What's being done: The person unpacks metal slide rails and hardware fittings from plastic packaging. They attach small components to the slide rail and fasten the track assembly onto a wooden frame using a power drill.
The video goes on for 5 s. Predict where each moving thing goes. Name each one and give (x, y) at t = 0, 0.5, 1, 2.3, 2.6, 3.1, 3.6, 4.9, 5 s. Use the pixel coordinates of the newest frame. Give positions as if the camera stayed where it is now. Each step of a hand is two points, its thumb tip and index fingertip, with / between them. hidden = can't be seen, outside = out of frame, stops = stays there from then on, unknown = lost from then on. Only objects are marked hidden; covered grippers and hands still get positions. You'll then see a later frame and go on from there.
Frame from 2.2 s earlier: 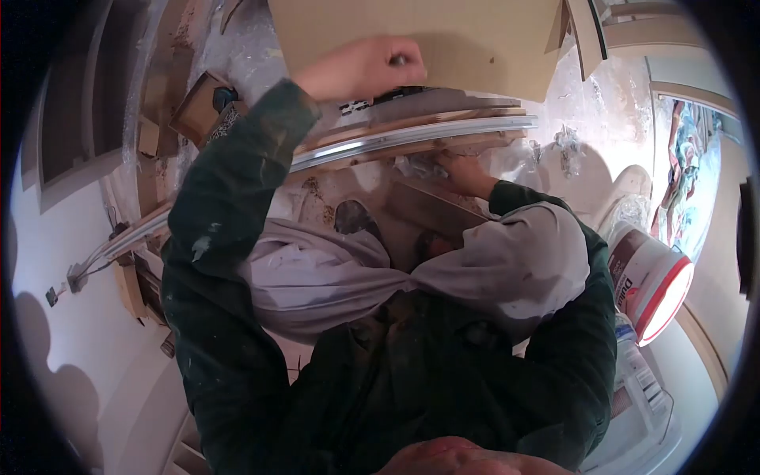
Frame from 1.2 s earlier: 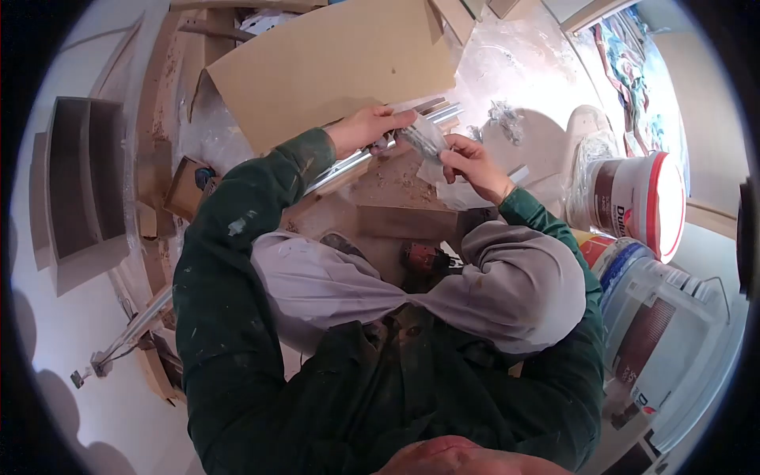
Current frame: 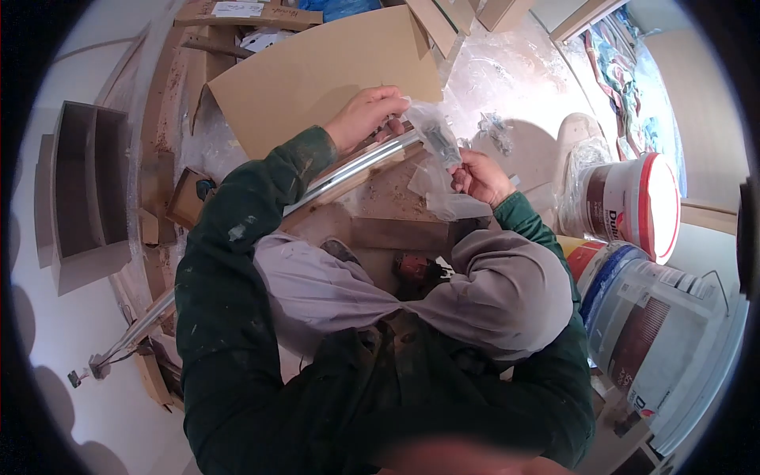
large clear plastic hardware bag: (436, 137) (417, 133) (423, 142) (434, 192) (438, 178) stops
metal roller carriage with wheels: (437, 140) (382, 123) (387, 114) (369, 133) (360, 130) (360, 133) (351, 135) stops
long thin pale strip: hidden hidden hidden (519, 177) (507, 156) (536, 133) (552, 140) stops
small clear bag of screws: hidden hidden hidden hidden hidden (502, 138) (501, 138) (490, 163) (489, 164)
left hand: (405, 101)/(404, 113) (402, 103)/(400, 115) (410, 119)/(410, 119) (372, 116)/(389, 115) (365, 112)/(379, 115) (368, 113)/(383, 116) (359, 116)/(374, 119) stops
right hand: (456, 154)/(445, 154) (434, 140)/(425, 120) (428, 158)/(428, 138) (433, 205)/(434, 197) (440, 202)/(444, 198) (500, 171)/(506, 164) (496, 148)/(506, 142) (493, 164)/(496, 162) (491, 164)/(495, 163)

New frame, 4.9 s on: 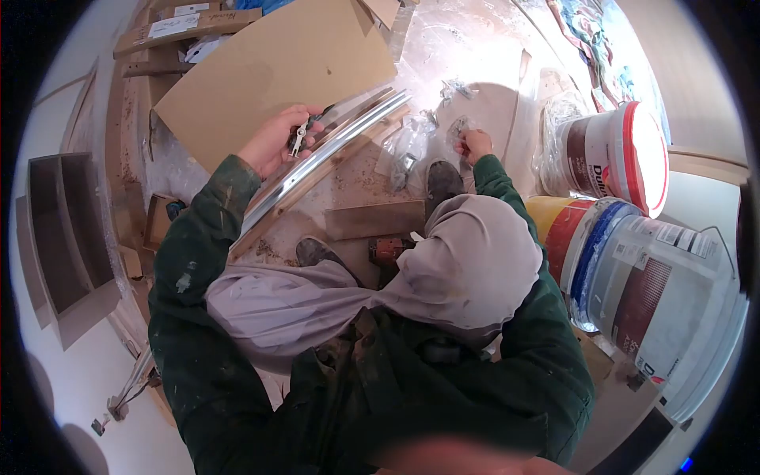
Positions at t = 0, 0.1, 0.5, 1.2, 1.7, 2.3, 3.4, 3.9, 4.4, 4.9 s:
metal roller carriage with wheels: (299, 135) (298, 136) (297, 137) (291, 139) (296, 144) hidden (300, 120) (311, 130) (291, 138) (273, 145)
small clear bag of metal brackets: (452, 90) (452, 90) (452, 90) (453, 91) (450, 87) (344, 129) (327, 114) (336, 128) (365, 117) (443, 117)
left hand: (304, 114)/(319, 113) (304, 115)/(319, 113) (302, 114)/(318, 113) (297, 116)/(311, 114) (302, 122)/(315, 122) (330, 123)/(335, 121) (326, 124)/(329, 116) (336, 140)/(335, 131) (326, 132)/(330, 128) (284, 104)/(291, 108)
right hand: (461, 132)/(464, 130) (459, 133)/(463, 131) (456, 133)/(459, 131) (456, 101)/(466, 81) (453, 95)/(451, 95) (359, 132)/(347, 127) (358, 127)/(348, 114) (353, 138)/(351, 139) (380, 118)/(375, 125) (448, 109)/(443, 113)

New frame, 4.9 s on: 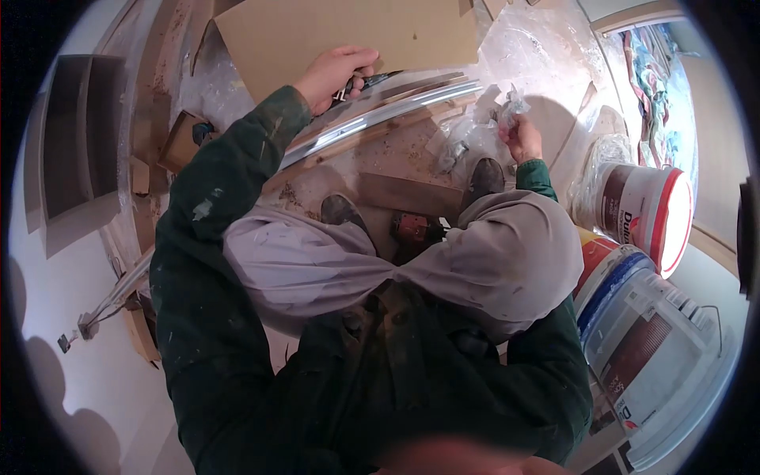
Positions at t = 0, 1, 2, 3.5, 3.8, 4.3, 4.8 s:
metal roller carriage with wheels: (346, 89) (344, 89) (345, 87) (381, 86) (386, 108) (393, 138) (378, 174)
short wooden plank: (410, 195) (410, 195) (401, 193) (467, 137) (553, 113) (544, 122) (544, 122)
left hand: (373, 52)/(376, 58) (374, 54)/(376, 61) (372, 52)/(378, 60) (407, 70)/(410, 74) (414, 100)/(415, 103) (389, 148)/(400, 141) (370, 175)/(385, 167)
right hand: (515, 113)/(509, 115) (503, 127)/(508, 122) (448, 216)/(426, 182) (509, 160)/(496, 127) (567, 146)/(577, 126) (510, 120)/(515, 116) (498, 123)/(506, 126)

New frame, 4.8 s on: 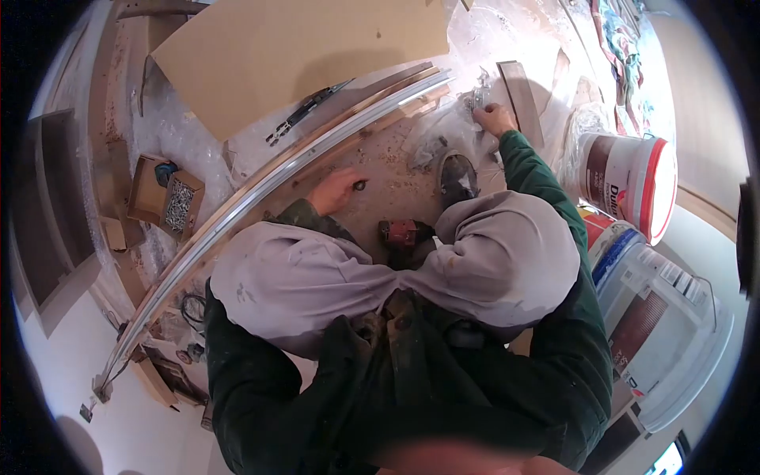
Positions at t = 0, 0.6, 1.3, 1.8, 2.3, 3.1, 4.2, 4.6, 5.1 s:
metal roller carriage with wheels: (359, 185) (341, 203) stops
small clear bag for rail stoppers: (480, 95) (443, 102) (458, 106) (453, 125) (448, 126) (470, 138) (452, 124) (446, 93) (422, 109)
left hand: (351, 189)/(366, 177) (414, 110)/(418, 95) (428, 98)/(427, 96) (439, 105)/(438, 102) (441, 98)/(440, 94) (469, 99)/(468, 93) (435, 84)/(444, 90) (415, 56)/(439, 70) (394, 50)/(423, 73)
right hand: (475, 111)/(482, 111) (457, 102)/(447, 97) (475, 100)/(465, 107) (462, 110)/(455, 108) (453, 109)/(450, 107) (466, 85)/(460, 85) (457, 89)/(450, 84) (479, 78)/(472, 75) (449, 87)/(443, 77)

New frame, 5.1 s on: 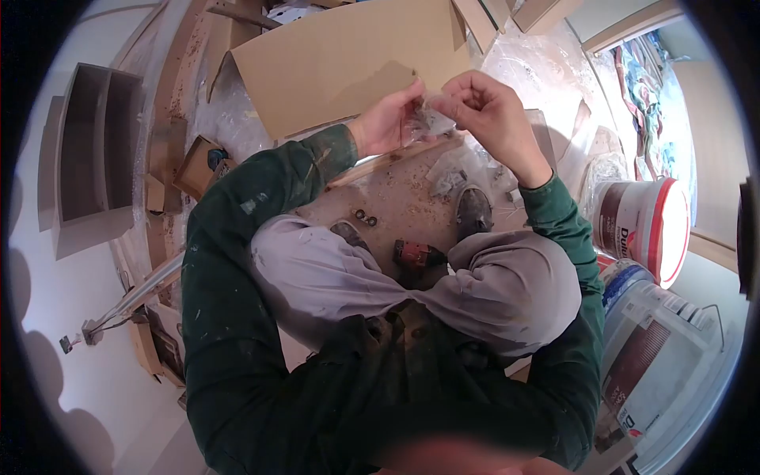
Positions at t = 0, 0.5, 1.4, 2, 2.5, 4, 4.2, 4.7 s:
small clear bag for rail stoppers: (429, 120) (482, 130) hidden hidden hidden hidden hidden hidden
small metal rail stopper: hidden (439, 116) (490, 116) (486, 115) (485, 116) stops
small metal rail stopper: hidden (431, 120) (397, 135) (399, 135) (395, 135) (394, 138) (394, 138) hidden
left hand: (416, 79)/(438, 99) (427, 106)/(436, 107) (399, 122)/(412, 121) (401, 125)/(412, 123) (397, 126)/(409, 123) (396, 125)/(407, 128) (397, 124)/(408, 127) (400, 148)/(399, 132)
right hand: (447, 102)/(444, 95) (495, 122)/(494, 116) (498, 112)/(496, 116) (493, 109)/(491, 112) (492, 112)/(490, 115) (484, 107)/(478, 110) stops

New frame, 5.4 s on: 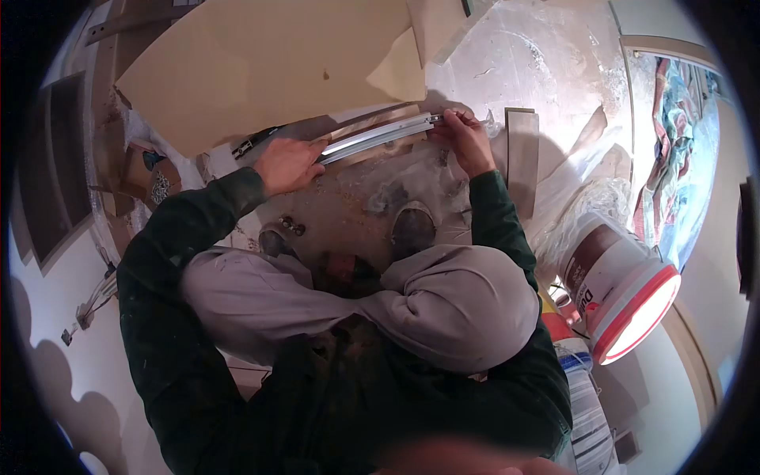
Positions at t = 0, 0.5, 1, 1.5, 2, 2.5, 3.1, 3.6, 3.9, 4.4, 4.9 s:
small metal rail stopper: (436, 119) (435, 117) (438, 117) (435, 118) (436, 117) (435, 119) (422, 122) stops
left hand: (320, 170)/(323, 143) (320, 169)/(324, 141) (320, 170)/(323, 142) (320, 170)/(323, 142) (320, 168)/(323, 141) (320, 169)/(323, 143) (318, 170)/(324, 143) (316, 169)/(312, 156) stops
right hand: (449, 112)/(445, 113) (450, 107)/(446, 108) (454, 112)/(450, 111) (448, 110)/(444, 111) (447, 107)/(445, 110) (448, 113)/(442, 115) (435, 115)/(430, 118) (434, 113)/(428, 116) (436, 112)/(429, 115) stops

